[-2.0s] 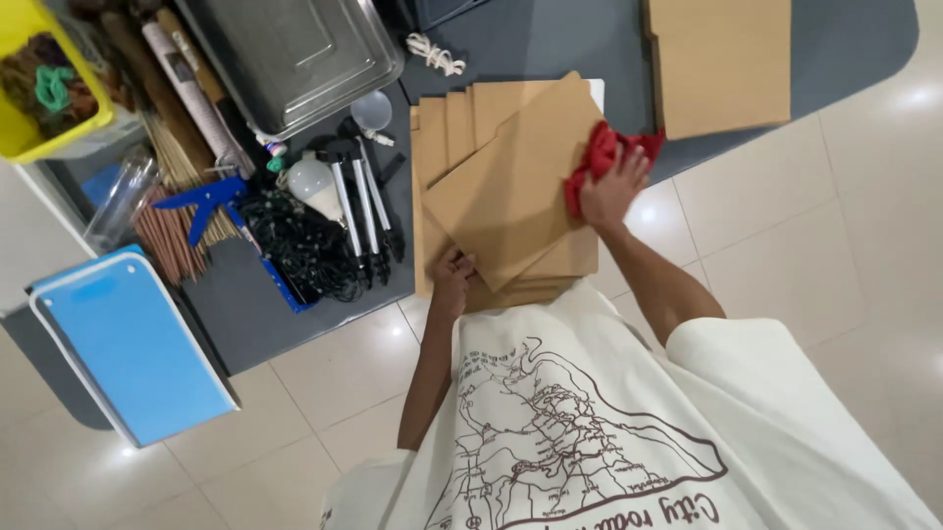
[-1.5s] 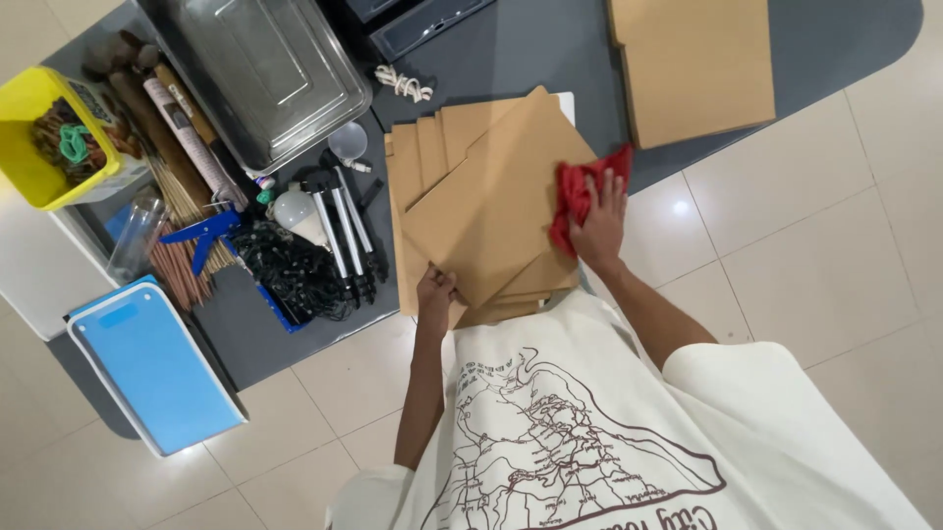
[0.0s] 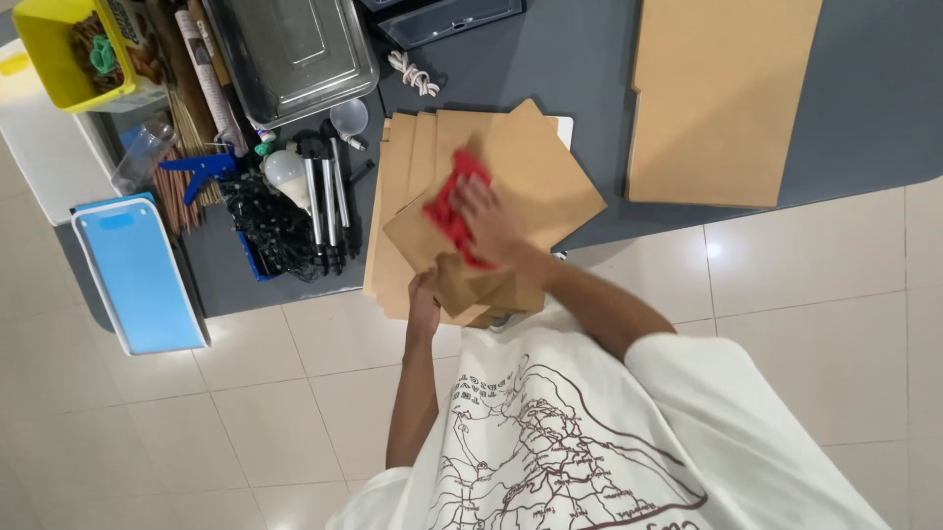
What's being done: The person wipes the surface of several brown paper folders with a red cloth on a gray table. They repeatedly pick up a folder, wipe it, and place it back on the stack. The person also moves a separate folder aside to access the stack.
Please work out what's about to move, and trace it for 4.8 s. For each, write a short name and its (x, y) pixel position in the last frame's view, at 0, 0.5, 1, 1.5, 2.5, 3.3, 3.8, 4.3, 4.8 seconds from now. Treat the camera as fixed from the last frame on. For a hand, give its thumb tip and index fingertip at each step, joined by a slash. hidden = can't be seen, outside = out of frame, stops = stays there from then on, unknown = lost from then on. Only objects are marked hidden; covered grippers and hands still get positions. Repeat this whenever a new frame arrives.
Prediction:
red cloth: (460, 206) (550, 145) (484, 263) (533, 188) hidden (512, 182) stops
brown paper folder: (498, 206) (488, 197) (473, 196) (354, 174) (567, 117) (689, 70) (687, 66) stops
left hand: (434, 268)/(440, 267) (436, 262)/(441, 260) (411, 251)/(418, 245) (331, 267)/(342, 258) (509, 271)/(505, 276) (476, 271)/(474, 261) (471, 269)/(470, 261) (477, 260)/(476, 251) (579, 187)/(578, 167)
right hand: (464, 242)/(452, 194) (540, 174)/(552, 122) (506, 294)/(471, 261) (523, 213)/(546, 146) (600, 194)/(594, 191) (747, 92)/(759, 76) (751, 87)/(757, 72) (751, 84)/(763, 65) (750, 82)/(772, 59)

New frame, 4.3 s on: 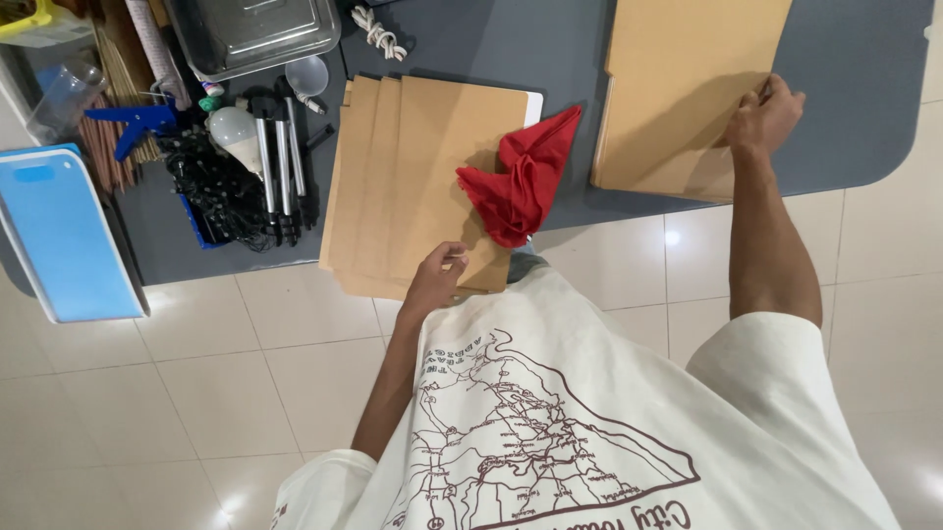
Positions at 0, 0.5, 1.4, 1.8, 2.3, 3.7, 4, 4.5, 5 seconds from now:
brown paper folder: (693, 74) (693, 68) (667, 78) (664, 74) (662, 73) (664, 64) (663, 65) (667, 62) (666, 58)
left hand: (466, 257)/(465, 247) (575, 189)/(575, 169) (583, 170)/(596, 147) (591, 165)/(590, 148) (594, 195)/(583, 152) (591, 188)/(580, 161) (590, 186)/(581, 157) (592, 181)/(581, 151) (589, 185)/(577, 161)
right hand: (751, 98)/(765, 80) (751, 96)/(775, 75) (730, 142)/(728, 141) (700, 192)/(722, 168) (682, 204)/(717, 169) (680, 201)/(708, 180) (680, 200)/(710, 177) (683, 196)/(712, 174) (689, 199)/(715, 173)

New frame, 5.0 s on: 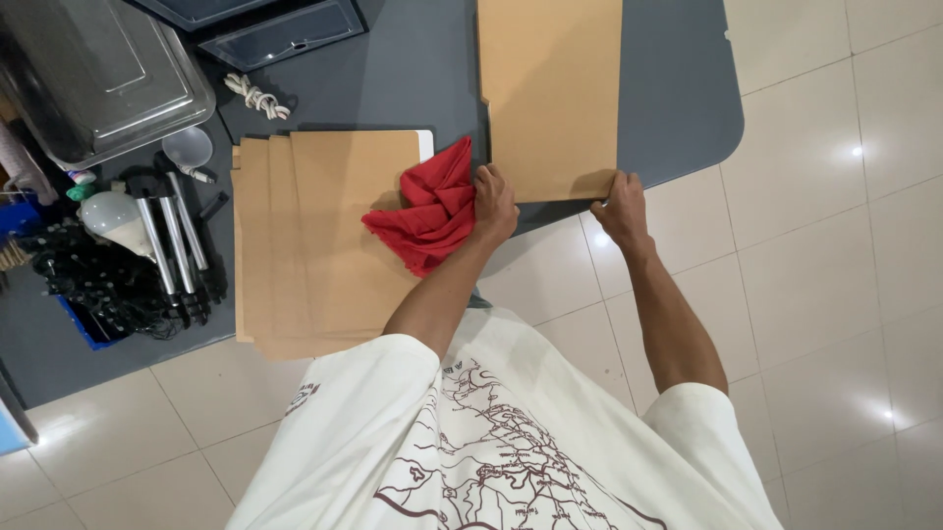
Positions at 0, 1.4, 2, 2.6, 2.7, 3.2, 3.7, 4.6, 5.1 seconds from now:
red cloth: (426, 209) (426, 209) (426, 209) (426, 209) (426, 209) (426, 209) (445, 252) (433, 250) (390, 316)
brown paper folder: (550, 85) (561, 88) (554, 129) (551, 150) (552, 150) (554, 145) (583, 113) stops
brown paper folder: (358, 233) (358, 233) (358, 233) (358, 233) (358, 233) (358, 233) (358, 233) (310, 314) (297, 323)
left hand: (508, 206)/(492, 185) (512, 192)/(502, 175) (477, 122)/(479, 137) (483, 111)/(472, 154) (486, 109)/(474, 152) (475, 106)/(480, 134) (366, 277)/(343, 266) (354, 287)/(357, 282) (339, 292)/(340, 277)
right hand: (596, 205)/(612, 178) (614, 194)/(610, 179) (643, 135)/(620, 143) (624, 110)/(612, 138) (620, 109)/(609, 138) (634, 108)/(607, 131) (418, 294)/(423, 244) (416, 276)/(421, 231) (390, 355)/(372, 316)

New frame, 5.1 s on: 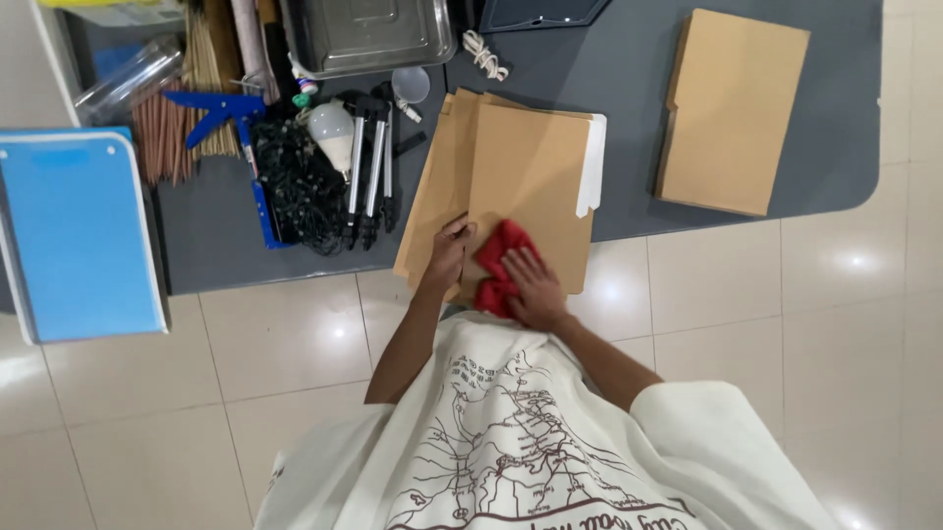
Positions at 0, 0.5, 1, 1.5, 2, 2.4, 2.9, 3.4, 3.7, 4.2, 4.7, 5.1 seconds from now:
red cloth: (502, 265) (492, 211) (556, 194) (520, 270) (490, 232) (566, 214) (563, 132) (659, 159) (710, 116) (688, 234) (675, 241) (770, 349)
brown paper folder: (530, 203) (535, 203) (527, 200) (525, 211) (530, 209) (536, 204) (572, 175) (617, 181) (606, 188) (602, 195) (639, 223) (646, 259)
left hand: (472, 226)/(473, 214) (465, 228)/(472, 218) (470, 222)/(476, 216) (476, 228)/(479, 219) (476, 229)/(478, 216) (478, 226)/(480, 217) (481, 230)/(483, 222) (491, 234)/(490, 219) (481, 229)/(478, 223) (481, 226)/(481, 226) (494, 221)/(512, 222) (519, 220)/(543, 215)
right hand: (510, 293)/(509, 251) (478, 239)/(488, 199) (543, 210)/(572, 181) (533, 294)/(533, 251) (489, 248)/(496, 210) (555, 235)/(572, 201) (488, 189)/(484, 150) (530, 226)/(526, 187) (591, 169)/(615, 135) (555, 279)/(544, 244) (532, 243)/(552, 212) (605, 267)/(611, 234)

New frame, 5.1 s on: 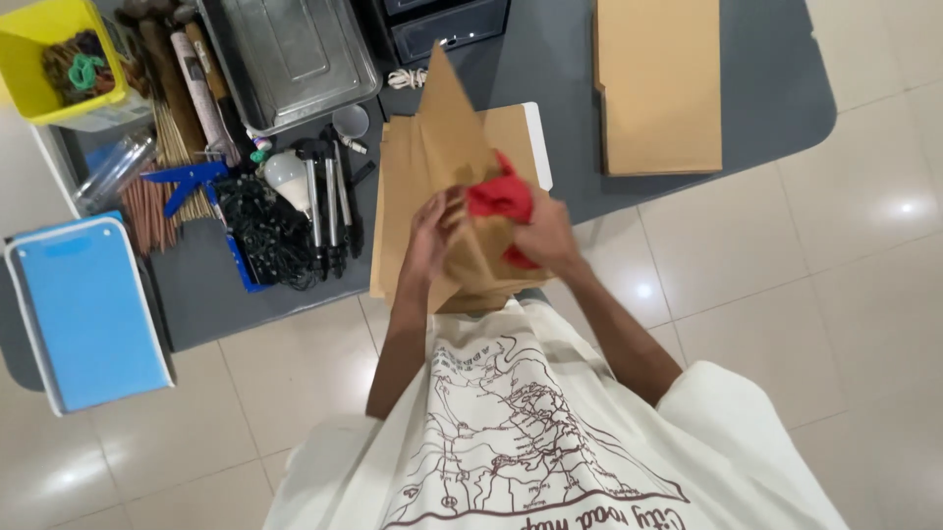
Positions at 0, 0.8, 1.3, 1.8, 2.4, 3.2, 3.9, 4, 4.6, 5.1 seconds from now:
red cloth: (502, 203) (465, 268) (425, 235) (484, 158) (482, 177) (476, 210) (429, 228) (451, 243) (443, 250) (509, 190)
brown paper folder: (466, 174) (476, 204) (466, 207) (470, 208) (473, 211) (472, 207) (474, 199) (473, 196) (477, 206) (477, 214)
left hand: (434, 192)/(461, 185) (442, 232)/(434, 229) (432, 230)/(437, 219) (436, 237)/(432, 232) (442, 242)/(441, 231) (405, 223)/(425, 227) (422, 222)/(443, 217) (443, 227)/(438, 229) (438, 226)/(440, 225) (440, 234)/(440, 234)
right hand: (508, 214)/(507, 181) (502, 290)/(475, 251) (458, 269)/(441, 224) (502, 191)/(513, 146) (511, 221)/(510, 172) (508, 260)/(494, 208) (454, 278)/(440, 233) (488, 284)/(464, 242) (470, 291)/(455, 245) (523, 229)/(530, 182)

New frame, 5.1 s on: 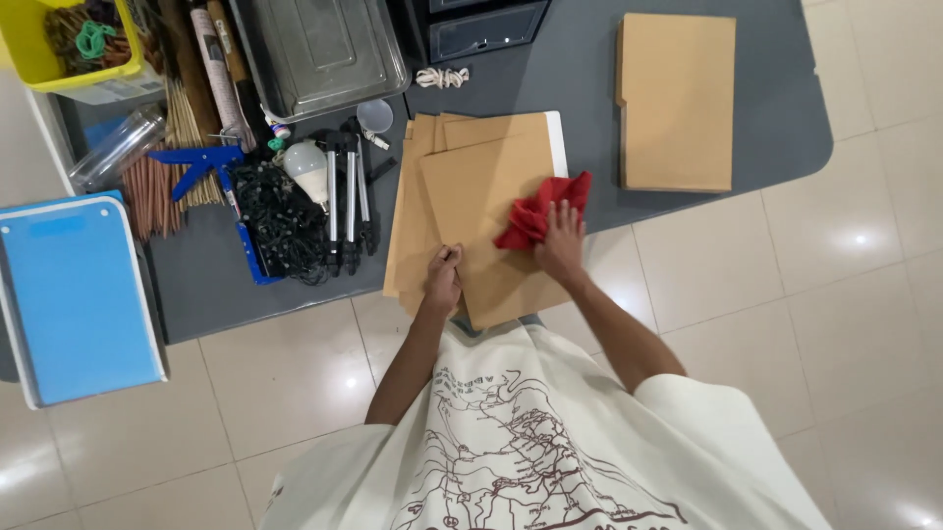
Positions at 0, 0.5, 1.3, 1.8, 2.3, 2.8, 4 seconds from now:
red cloth: (542, 211) (504, 253) (511, 200) (529, 178) (529, 178) (529, 178) (499, 206)
brown paper folder: (495, 230) (494, 221) (400, 187) (443, 191) (617, 183) (698, 105) (680, 104)
left hand: (457, 248)/(457, 248) (452, 238)/(458, 231) (370, 218)/(370, 234) (400, 218)/(399, 227) (567, 185)/(554, 158) (569, 174)/(552, 149) (492, 228)/(463, 194)
right hand: (540, 247)/(550, 202) (529, 284)/(509, 240) (514, 230)/(524, 179) (559, 198)/(545, 194) (666, 224)/(656, 221) (733, 138)/(722, 139) (705, 144)/(719, 136)

